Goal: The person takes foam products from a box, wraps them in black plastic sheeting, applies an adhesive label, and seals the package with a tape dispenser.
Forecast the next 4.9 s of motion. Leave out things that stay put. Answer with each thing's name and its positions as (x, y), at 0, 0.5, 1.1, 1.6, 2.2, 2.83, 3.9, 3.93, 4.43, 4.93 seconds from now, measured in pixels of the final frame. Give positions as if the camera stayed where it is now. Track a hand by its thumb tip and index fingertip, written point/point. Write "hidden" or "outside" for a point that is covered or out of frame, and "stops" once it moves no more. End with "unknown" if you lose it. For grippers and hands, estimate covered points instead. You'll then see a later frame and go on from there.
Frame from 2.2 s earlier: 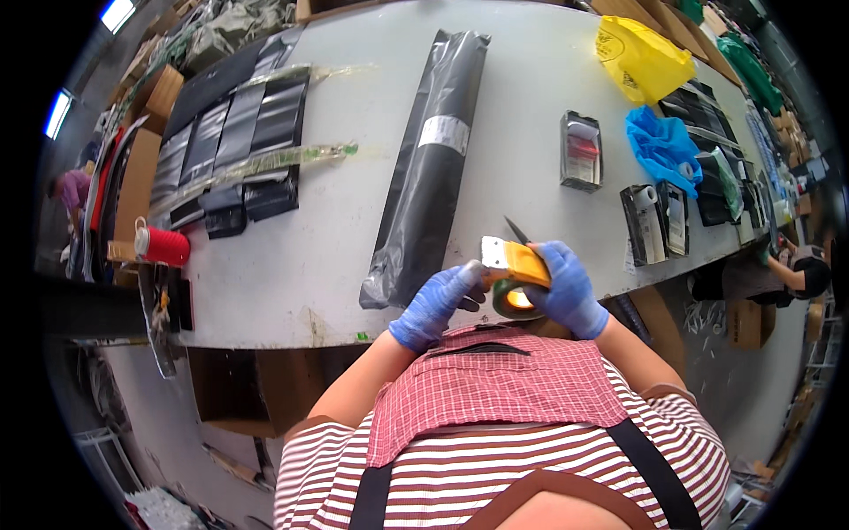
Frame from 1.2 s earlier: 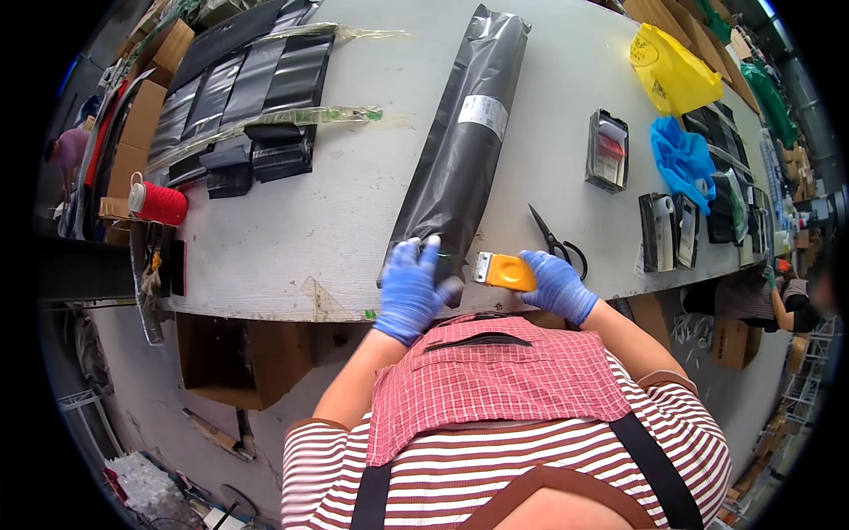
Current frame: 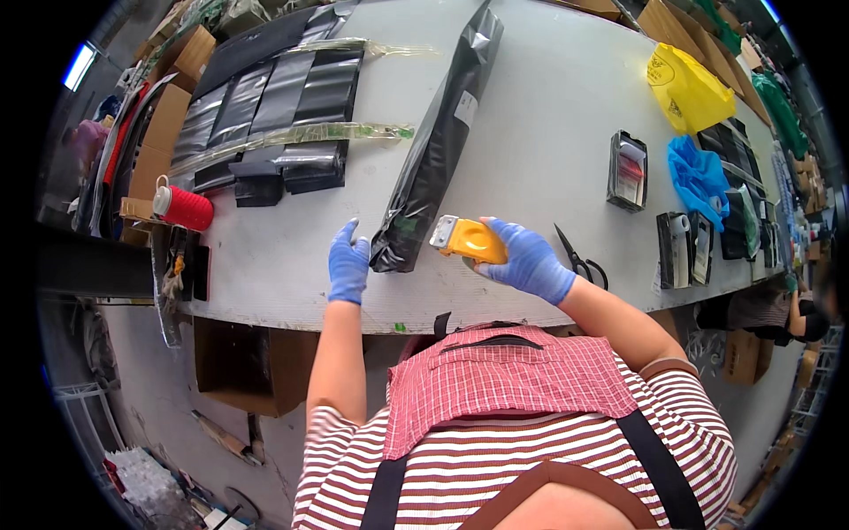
long black package with white label: (440, 139) (454, 134) (460, 124) (496, 138) outside hidden hidden hidden hidden hidden
orange tape dispenser with green tape: (472, 241) (459, 249) (540, 249) (606, 208) (601, 212) stops
left hand: (389, 240)/(365, 217) (411, 255)/(395, 208) (405, 225)/(379, 184) (479, 232)/(481, 232) outside (444, 262)/(449, 255) (560, 250)/(579, 223) (561, 247)/(579, 221) (560, 230)/(569, 211) (617, 246)/(630, 229)
right hand: (484, 266)/(487, 220) (448, 250)/(451, 236) (532, 239)/(526, 235) (572, 219)/(580, 203) (596, 22)/(584, 17) (557, 291)/(555, 284) (590, 361)/(589, 355) (594, 360)/(592, 354) (615, 351)/(612, 346) (636, 326)/(631, 320)

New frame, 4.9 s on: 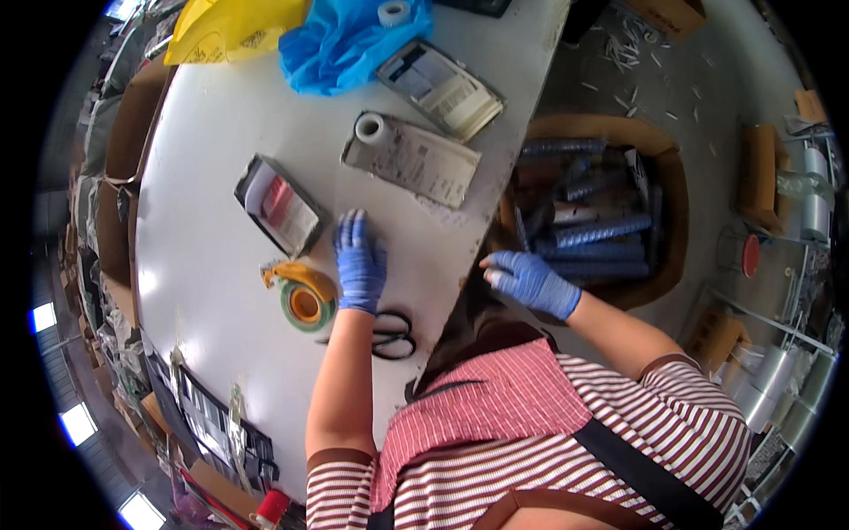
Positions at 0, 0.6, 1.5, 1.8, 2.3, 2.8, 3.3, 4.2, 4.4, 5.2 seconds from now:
gray bumpy foam roll: (562, 147) (562, 147) (562, 147) (562, 147) (562, 147) (562, 147) (562, 147) (525, 158) (578, 178) (472, 344)
gray bumpy foam roll: (596, 183) (596, 183) (596, 183) (596, 183) (596, 183) (596, 183) (596, 165) hidden hidden (524, 296)
left hand: (379, 239)/(363, 211) (389, 231)/(370, 201) (387, 233)/(368, 204) (386, 235)/(370, 203) (367, 230)/(351, 201) (332, 240)/(313, 221) (337, 246)/(316, 225) (333, 268)/(308, 242) (338, 259)/(316, 233) (497, 401)/(477, 339)
right hand: (490, 276)/(484, 265) (442, 278)/(436, 277) (442, 281)/(435, 278) (438, 283)/(433, 276) (457, 279)/(447, 278) (568, 200)/(576, 209) (573, 163)/(571, 161) (562, 139)/(554, 137) (595, 168)/(583, 167) (497, 412)/(493, 377)

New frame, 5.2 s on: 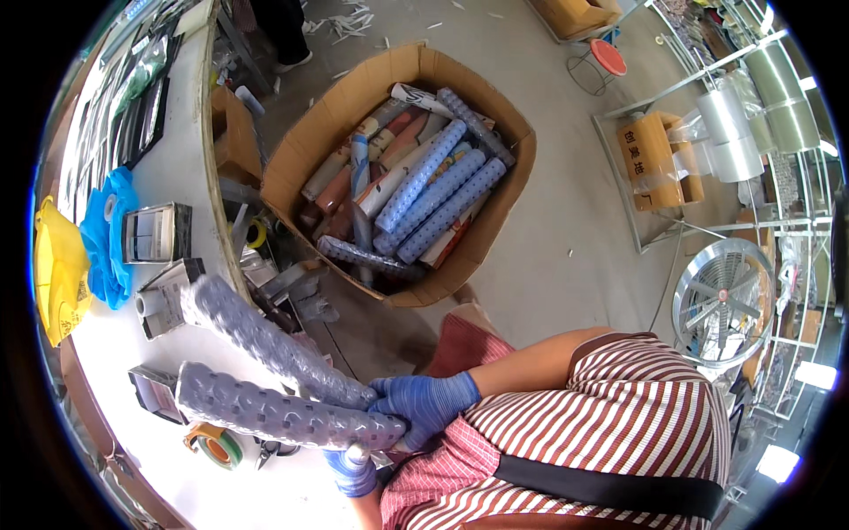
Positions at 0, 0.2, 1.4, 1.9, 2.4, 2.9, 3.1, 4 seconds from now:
gray bumpy foam roll: (285, 415) (344, 365) (396, 420) (404, 437) (341, 529) outside (256, 528) (253, 513)
gray bumpy foam roll: (276, 347) (327, 308) (359, 382) (358, 395) (285, 506) (255, 521) (250, 504) (254, 495)
gray bumpy foam roll: (369, 258) (369, 258) (342, 256) (352, 245) (329, 281) (235, 495) (237, 477) (247, 482)
gray bumpy foam roll: hidden hidden hidden hidden (310, 373) outside (233, 513) (173, 481)
left hand: (358, 447)/(325, 395) (385, 390)/(372, 358) (444, 405)/(433, 402) (454, 416)/(434, 410) (374, 511)/(348, 502) (279, 512)/(266, 514) (290, 493)/(275, 502) (271, 493)/(258, 505)
right hand: (397, 446)/(361, 419) (439, 380)/(418, 372) (367, 274)/(367, 275) (380, 260)/(378, 252) (414, 335)/(385, 318) (281, 512)/(249, 500) (283, 490)/(247, 482) (297, 423)/(275, 420)

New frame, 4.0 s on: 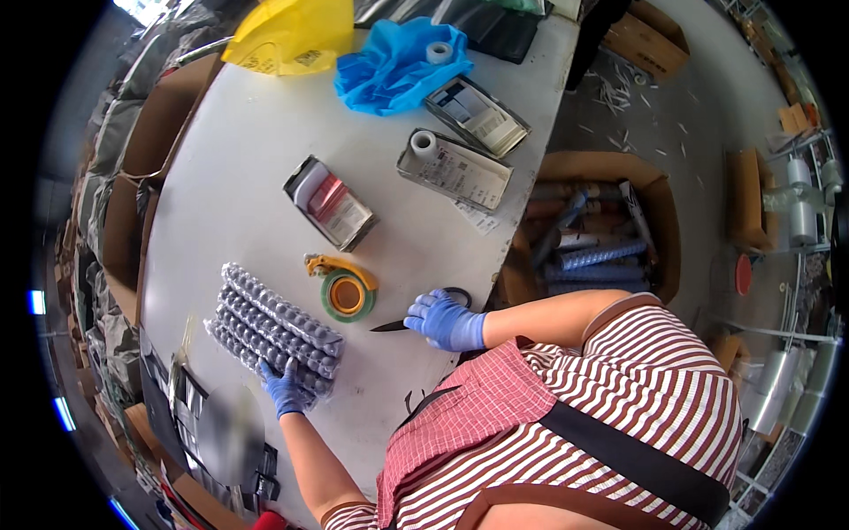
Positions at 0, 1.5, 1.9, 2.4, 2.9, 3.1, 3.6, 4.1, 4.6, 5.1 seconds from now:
orange tape dispenser with green tape: (345, 289) (355, 257) (400, 304) stops
gray bumpy foam roll: (255, 360) (243, 308) (244, 306) (240, 295) (239, 297) (237, 303) (291, 347) (313, 351) (316, 330) (323, 318)
gray bumpy foam roll: (269, 347) (261, 298) (262, 294) (257, 283) stops
gray bumpy foam roll: (276, 331) (276, 331) (287, 277) (278, 267) (277, 268) (267, 263) stops
gray bumpy foam roll: (283, 307) (283, 307) (275, 263) (294, 252) (296, 251) (284, 245) stops
left hand: (293, 360)/(259, 356) (302, 309)/(259, 307) (299, 302)/(257, 301) (278, 296)/(246, 292) (282, 313)/(251, 303) (276, 326)/(246, 320) (304, 361)/(316, 341) (351, 423)/(351, 400) (229, 462)/(221, 456) (261, 449)/(251, 444)
right hand: (429, 336)/(408, 319) (379, 260)/(384, 226) (426, 294)/(423, 263) (440, 293)/(445, 276) (489, 211)/(485, 200) (460, 232)/(454, 222) (350, 335)/(346, 332) (318, 349)/(329, 364) (358, 357)/(343, 329) (366, 350)/(352, 319)

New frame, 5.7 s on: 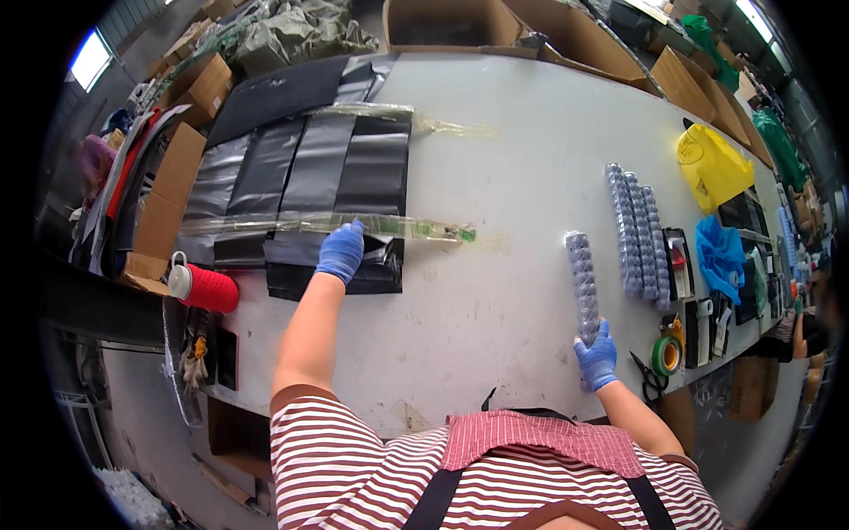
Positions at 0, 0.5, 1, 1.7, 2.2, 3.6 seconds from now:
gray bumpy foam roll: (584, 291) (578, 287) (610, 332) (579, 371) (595, 382) hidden
black plastic mailer bag: (375, 179) (417, 222) (537, 252) (557, 267) (567, 252) (561, 268)
left hand: (358, 233)/(359, 231) (398, 219)/(402, 216) (536, 318)/(535, 313) (544, 315)/(543, 309) (541, 314)/(536, 296) (534, 340)/(523, 330)
right hand: (579, 341)/(601, 319) (572, 335)/(594, 313) (606, 386)/(622, 356) (596, 414)/(607, 385) (603, 403)/(590, 391) (584, 357)/(578, 360)

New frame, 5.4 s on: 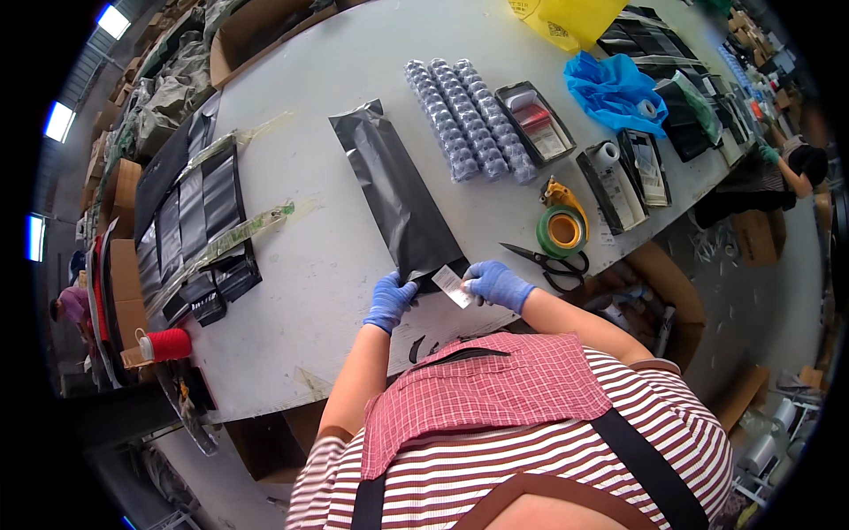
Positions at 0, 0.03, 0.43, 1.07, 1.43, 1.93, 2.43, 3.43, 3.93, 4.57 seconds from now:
black plastic mailer bag: (397, 196) (397, 196) (393, 189) (399, 194) (402, 196) (396, 195) (398, 209) (398, 204) (444, 202) (444, 202)
white shipping label: (618, 192) (618, 192) (618, 192) (618, 192) (618, 192) (618, 192) (618, 192) (607, 183) (551, 232) (571, 228)
left hand: (417, 281)/(416, 278) (418, 282)/(418, 279) (423, 284)/(424, 280) (411, 264)/(414, 269) (389, 266)/(389, 257) (408, 273)/(418, 258) (409, 282)/(400, 286) (427, 274)/(420, 246) (529, 251)/(528, 250) (556, 277)/(533, 215)
right hand: (467, 284)/(466, 285) (462, 286)/(463, 288) (437, 249)/(435, 245) (425, 290)/(425, 285) (541, 351)/(540, 342) (462, 246)/(449, 241) (448, 269)/(456, 269) (611, 198)/(609, 197) (568, 256)/(567, 243) (570, 253)/(564, 263)

